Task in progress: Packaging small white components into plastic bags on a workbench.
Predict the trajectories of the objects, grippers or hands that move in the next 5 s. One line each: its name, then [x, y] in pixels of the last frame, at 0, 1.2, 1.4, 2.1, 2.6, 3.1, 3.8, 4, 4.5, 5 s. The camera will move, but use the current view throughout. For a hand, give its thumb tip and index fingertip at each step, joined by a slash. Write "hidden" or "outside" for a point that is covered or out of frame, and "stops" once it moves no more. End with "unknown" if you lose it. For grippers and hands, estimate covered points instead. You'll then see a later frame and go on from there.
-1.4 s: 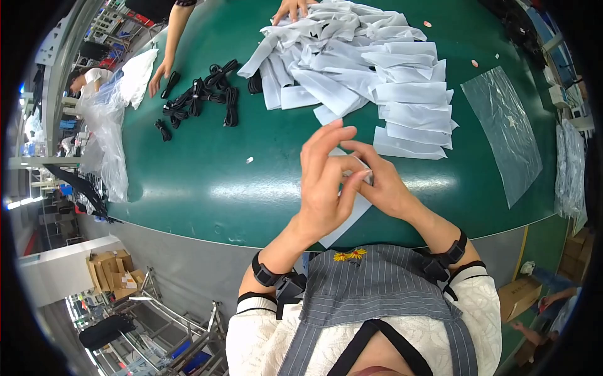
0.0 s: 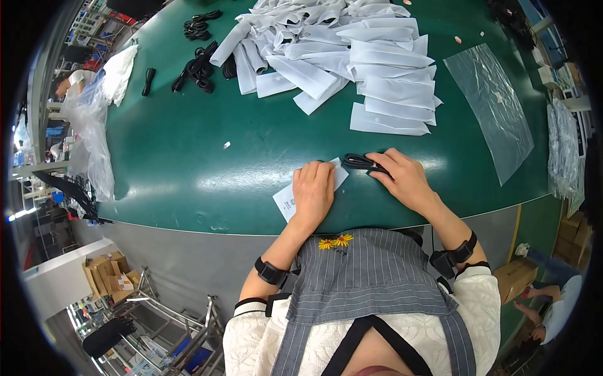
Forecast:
clear plastic bag: [492, 108] [492, 108] [481, 99] [489, 125] [503, 146] [437, 136] [285, 168] [285, 142] [274, 166] [276, 149]
white sleeve pouch: [306, 191] [316, 76] [298, 13] hidden hidden hidden hidden hidden hidden hidden
left hand: [331, 172]/[331, 167] [275, 48]/[282, 52] outside [456, 108]/[473, 97] [491, 147]/[488, 137] [373, 124]/[375, 129] [369, 227]/[368, 224] [368, 241]/[372, 235] [260, 173]/[245, 161] [260, 171]/[248, 161]
right hand: [374, 175]/[371, 158] [501, 138]/[511, 134] [510, 154]/[518, 159] [504, 169]/[499, 170] [500, 145]/[489, 147] [486, 177]/[492, 173] [255, 172]/[249, 162] [248, 122]/[235, 108] [234, 146]/[232, 122] [235, 122]/[232, 113]

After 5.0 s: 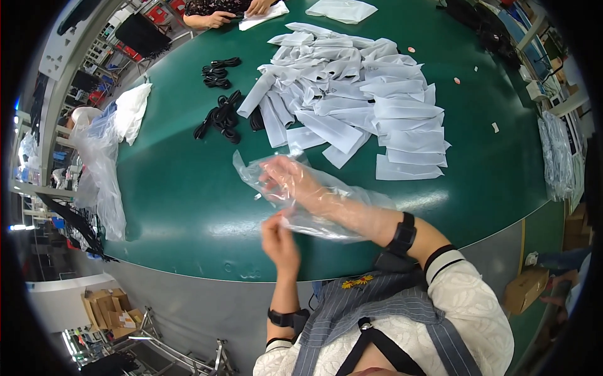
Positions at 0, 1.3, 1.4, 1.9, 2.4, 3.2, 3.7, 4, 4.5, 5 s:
clear plastic bag: [306, 199] [232, 197] [232, 197] [232, 197] [232, 197] [232, 197] [232, 197] [232, 197] [232, 197] [273, 224]
white sleeve pouch: hidden [360, 203] [347, 213] [342, 230] [346, 223] [360, 228] [359, 210] [357, 237] [331, 232] hidden
white sleeve pouch: hidden [327, 158] [327, 158] [323, 150] [352, 214] [360, 218] [357, 201] [356, 228] [327, 222] hidden
white sleeve pouch: hidden [306, 182] [306, 182] [306, 182] [293, 176] [361, 212] [358, 197] [353, 224] [312, 226] hidden
white sleeve pouch: hidden [348, 146] [348, 146] [348, 146] [348, 146] [339, 152] [352, 182] [354, 212] [315, 210] hidden
white sleeve pouch: hidden [345, 116] [345, 116] [345, 116] [345, 116] [345, 116] [343, 126] [302, 202] [312, 203] hidden
left hand: [292, 221]/[281, 211] [354, 214]/[348, 190] [360, 227]/[344, 202] [333, 239]/[332, 225] [350, 236]/[347, 218] [355, 235]/[345, 210] [351, 220]/[338, 196] [351, 238]/[336, 210] [284, 207]/[263, 187] [322, 262]/[329, 251]
right hand: [268, 174]/[263, 164] [367, 201]/[365, 194] [355, 203]/[354, 197] [348, 163]/[351, 153] [285, 167]/[292, 157] [358, 164]/[357, 161] [357, 125]/[355, 119] [330, 192]/[323, 188] [349, 231]/[327, 201] [276, 234]/[268, 192]

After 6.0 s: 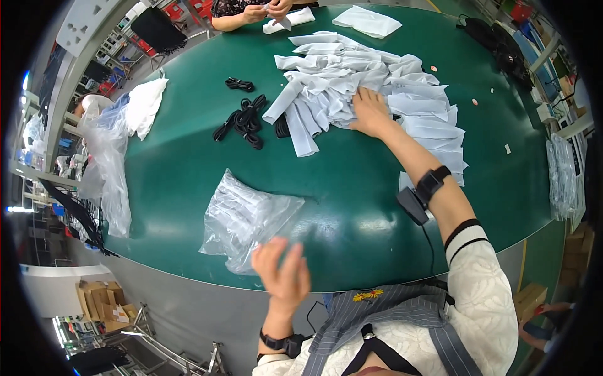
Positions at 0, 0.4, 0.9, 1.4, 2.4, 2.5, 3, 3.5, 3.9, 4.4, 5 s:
white sleeve pouch: hidden [339, 198] [361, 217] [373, 248] [381, 247] [375, 253] [382, 239] [377, 261] [369, 251] [325, 263] hidden
white sleeve pouch: hidden hidden [349, 203] [363, 230] [382, 237] [375, 243] [381, 229] [376, 249] [365, 242] [320, 254] hidden
white sleeve pouch: hidden [396, 175] [376, 190] [376, 190] [379, 228] [375, 232] [381, 220] [374, 237] [347, 242] [316, 246] hidden
white sleeve pouch: hidden hidden [336, 180] [336, 180] [345, 182] [348, 204] [378, 210] [375, 231] [345, 236] [307, 241] hidden
white sleeve pouch: hidden [370, 145] [370, 145] [370, 145] [370, 145] [370, 145] [374, 139] [352, 219] [371, 211] [306, 231] hidden
left hand: [295, 258]/[297, 243] [349, 238]/[352, 224] [353, 228]/[357, 214] [354, 249]/[359, 240] [367, 254]/[369, 231] [362, 254]/[363, 229] [365, 246]/[364, 218] [359, 264]/[360, 235] [366, 255]/[359, 225] [263, 263]/[246, 253] [247, 268]/[248, 257]
right hand: [359, 118]/[360, 91] [352, 208]/[349, 176] [378, 236]/[378, 223] [379, 232]/[379, 229] [373, 180]/[369, 166] [378, 205]/[370, 193] [357, 153]/[349, 141] [378, 212]/[372, 208] [374, 246]/[354, 224] [345, 259]/[317, 229] [231, 253]/[222, 225]

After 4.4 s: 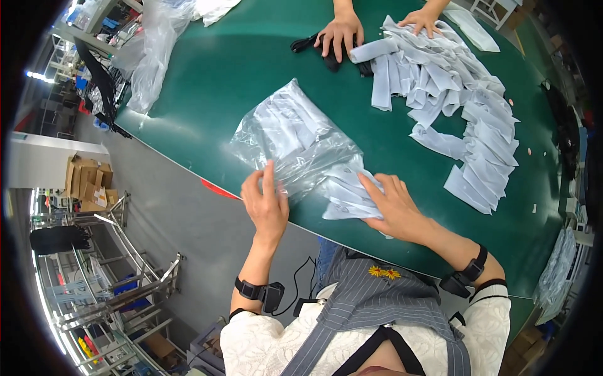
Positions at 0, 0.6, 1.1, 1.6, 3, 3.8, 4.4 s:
white sleeve pouch: [438, 142] [438, 142] [417, 132] [389, 155] [401, 224] [398, 222] [391, 228]
white sleeve pouch: hidden hidden hidden hidden [393, 176] [402, 199] [400, 206]
white sleeve pouch: hidden hidden hidden hidden [458, 171] [458, 171] [439, 200]
left hand: [287, 183]/[277, 163] [277, 177]/[284, 166] [408, 181]/[420, 160] [387, 167]/[388, 146] [380, 225]/[391, 214] [382, 222]/[390, 200] [378, 226]/[391, 195]
right hand: [367, 218]/[360, 173] [252, 161]/[257, 129] [445, 155]/[447, 142] [411, 136]/[402, 134] [420, 209]/[423, 205] [421, 207]/[430, 207] [416, 191]/[414, 187]

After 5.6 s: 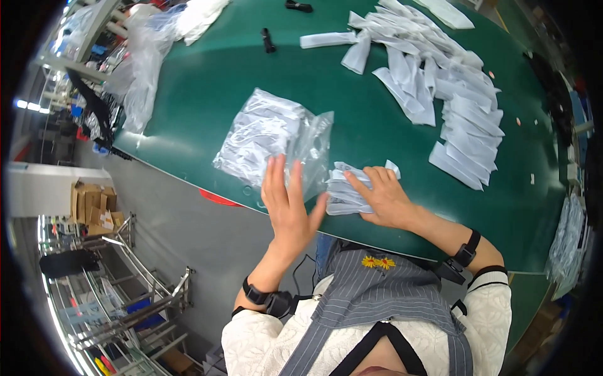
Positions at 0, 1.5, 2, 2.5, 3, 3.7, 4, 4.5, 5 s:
white sleeve pouch: hidden [368, 106] [385, 179] [367, 210] [377, 207] [382, 203] [394, 200] [385, 211] [393, 207]
white sleeve pouch: hidden [371, 89] [357, 144] [348, 141] [382, 189] [389, 192] [400, 189] [389, 203] [397, 196]
white sleeve pouch: hidden hidden [399, 141] [399, 141] [388, 132] [395, 176] [404, 171] [406, 177] [407, 184]
white sleeve pouch: hidden hidden [424, 144] [424, 144] [424, 144] [424, 144] [411, 136] [383, 177] [408, 179]
white sleeve pouch: hidden hidden hidden hidden hidden hidden hidden [408, 140] [391, 144]
left hand: [322, 198]/[306, 166] [367, 177]/[374, 162] [373, 189]/[386, 173] [343, 209]/[358, 197] [359, 205]/[370, 186] [369, 203]/[377, 182] [381, 202]/[387, 182] [369, 210]/[378, 189] [382, 207]/[389, 174]
right hand: [364, 217]/[350, 177] [376, 119]/[379, 92] [398, 200]/[403, 187] [374, 161]/[374, 154] [406, 160]/[407, 153] [408, 185]/[405, 181] [428, 160]/[423, 146] [401, 190]/[394, 172] [412, 169]/[413, 166]

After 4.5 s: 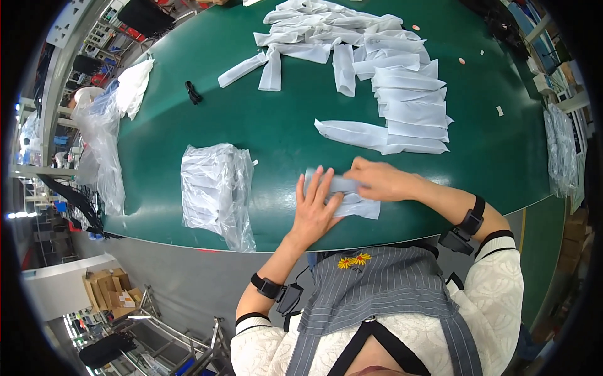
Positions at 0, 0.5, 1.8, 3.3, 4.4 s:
clear plastic bag: [218, 193] [218, 193] [218, 193] [215, 193] [242, 148]
white sleeve pouch: [355, 210] [360, 203] [340, 221] hidden hidden
white sleeve pouch: [355, 201] [360, 191] [335, 213] hidden hidden
white sleeve pouch: [356, 173] [360, 179] [324, 209] hidden hidden
white sleeve pouch: [334, 182] [358, 175] [321, 203] hidden hidden
white sleeve pouch: [352, 133] [338, 144] [312, 187] hidden hidden
left hand: [340, 214]/[339, 192] [351, 207]/[344, 174] [338, 224]/[325, 191] [280, 223]/[274, 212] [276, 201]/[279, 190]
right hand: [364, 184]/[350, 169] [368, 159]/[368, 155] [352, 217]/[323, 186] [222, 222]/[206, 193] [251, 178]/[250, 173]

